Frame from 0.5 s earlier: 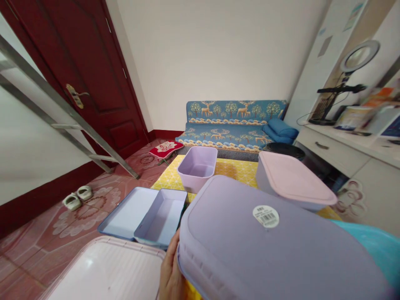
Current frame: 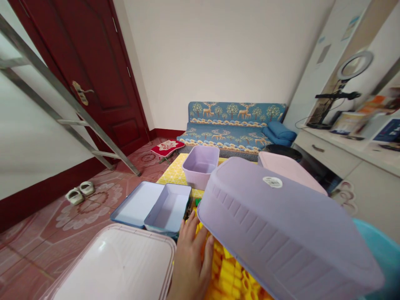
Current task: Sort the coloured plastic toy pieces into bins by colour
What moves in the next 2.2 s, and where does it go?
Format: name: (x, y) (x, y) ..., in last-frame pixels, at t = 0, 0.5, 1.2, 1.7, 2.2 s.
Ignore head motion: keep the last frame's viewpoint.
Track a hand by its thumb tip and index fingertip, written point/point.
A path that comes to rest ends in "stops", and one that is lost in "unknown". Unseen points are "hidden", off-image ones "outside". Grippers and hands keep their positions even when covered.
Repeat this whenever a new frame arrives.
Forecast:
small lilac plastic bin: (271, 178) (271, 123) (234, 169) (237, 163) (237, 163)
large pale pink lid: (291, 170) (291, 170) (291, 170) (222, 217) hidden
pile of coloured plastic toy pieces: (228, 271) (241, 246) (240, 245) (247, 257) (247, 257)
left hand: (207, 240)/(212, 219) (236, 272)/(239, 241) (236, 276)/(239, 241) (223, 281)/(222, 240) outside/(39, 297)

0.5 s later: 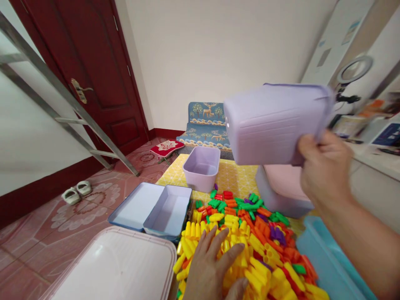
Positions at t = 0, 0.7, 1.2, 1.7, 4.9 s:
small lilac plastic bin: (275, 125) (236, 171) (238, 164) stops
large pale pink lid: (286, 179) (286, 179) (218, 227) hidden hidden
pile of coloured plastic toy pieces: (244, 250) (242, 249) (250, 261) (250, 261) hidden
left hand: (239, 279)/(242, 246) (239, 283)/(242, 246) (227, 289)/(226, 246) outside unknown
right hand: (302, 139)/(293, 134) (248, 186)/(245, 171) unknown

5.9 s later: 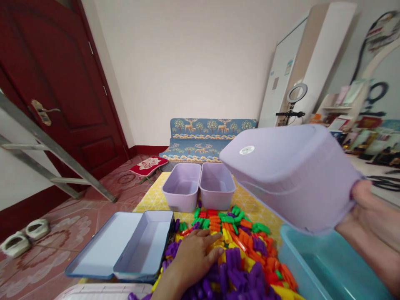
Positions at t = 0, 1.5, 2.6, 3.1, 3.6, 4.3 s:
pile of coloured plastic toy pieces: (228, 258) (230, 254) (230, 254) outside outside outside
left hand: (223, 248)/(224, 236) (209, 211)/(209, 194) outside outside outside outside/(242, 263)

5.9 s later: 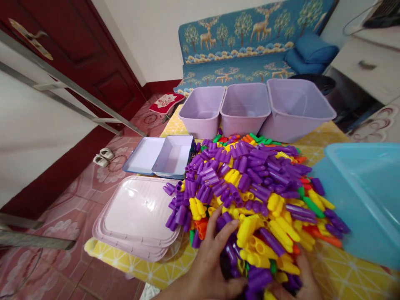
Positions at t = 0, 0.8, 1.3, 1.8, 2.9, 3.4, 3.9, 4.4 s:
pile of coloured plastic toy pieces: (247, 204) (250, 198) (249, 206) (242, 201) (243, 205) (238, 206) (238, 204) (242, 199)
left hand: (245, 279)/(234, 221) (255, 183)/(245, 140) (196, 161)/(196, 153) (214, 148)/(215, 148) (265, 174)/(265, 117) unknown

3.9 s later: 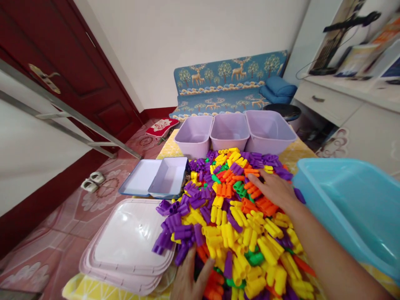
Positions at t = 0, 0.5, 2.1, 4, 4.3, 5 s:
pile of coloured plastic toy pieces: (231, 221) (234, 215) (238, 215) (241, 211) stops
left hand: (205, 280)/(212, 255) (254, 241)/(234, 190) (206, 283)/(226, 243) (202, 221)/(192, 191) (211, 219)/(202, 189) (249, 207)/(240, 166)
right hand: (249, 175)/(256, 175) (250, 172)/(244, 172) unknown

